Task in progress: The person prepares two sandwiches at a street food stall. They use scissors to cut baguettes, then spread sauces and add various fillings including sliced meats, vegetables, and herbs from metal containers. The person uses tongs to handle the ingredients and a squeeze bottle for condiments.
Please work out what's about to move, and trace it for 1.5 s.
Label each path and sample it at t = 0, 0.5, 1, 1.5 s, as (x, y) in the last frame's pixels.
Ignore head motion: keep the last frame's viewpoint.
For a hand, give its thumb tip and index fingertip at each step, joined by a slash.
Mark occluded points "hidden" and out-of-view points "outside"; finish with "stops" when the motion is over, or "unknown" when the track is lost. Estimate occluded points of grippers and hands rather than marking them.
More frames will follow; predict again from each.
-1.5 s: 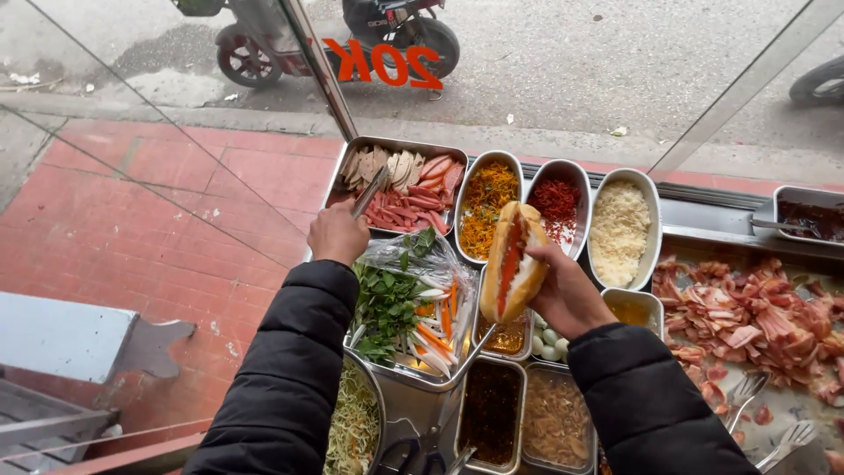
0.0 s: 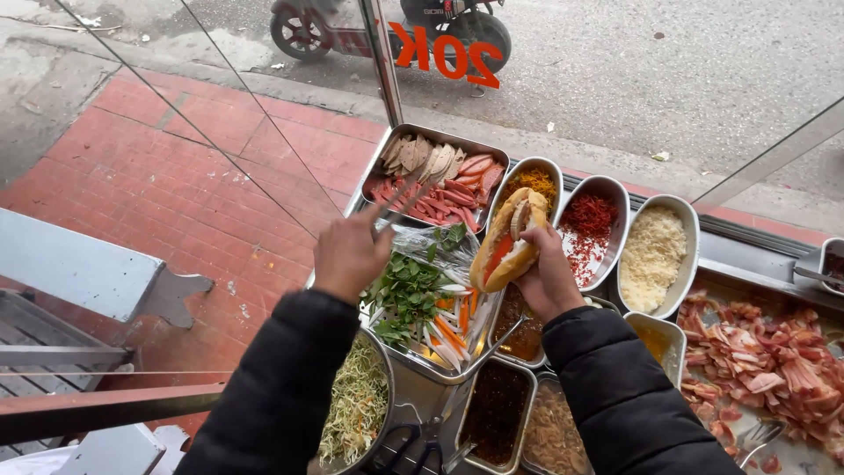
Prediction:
metal tongs: (402, 201) (393, 178) (471, 260) (442, 242)
pale slice of pork roll: hidden (406, 153) (496, 233) (507, 237)
left hand: (393, 237)/(387, 213) (387, 208)/(383, 195) (437, 304)/(441, 267) (429, 269)/(432, 238)
right hand: (520, 229)/(538, 214) (517, 223)/(535, 211) (512, 238)/(517, 222) (522, 232)/(520, 216)

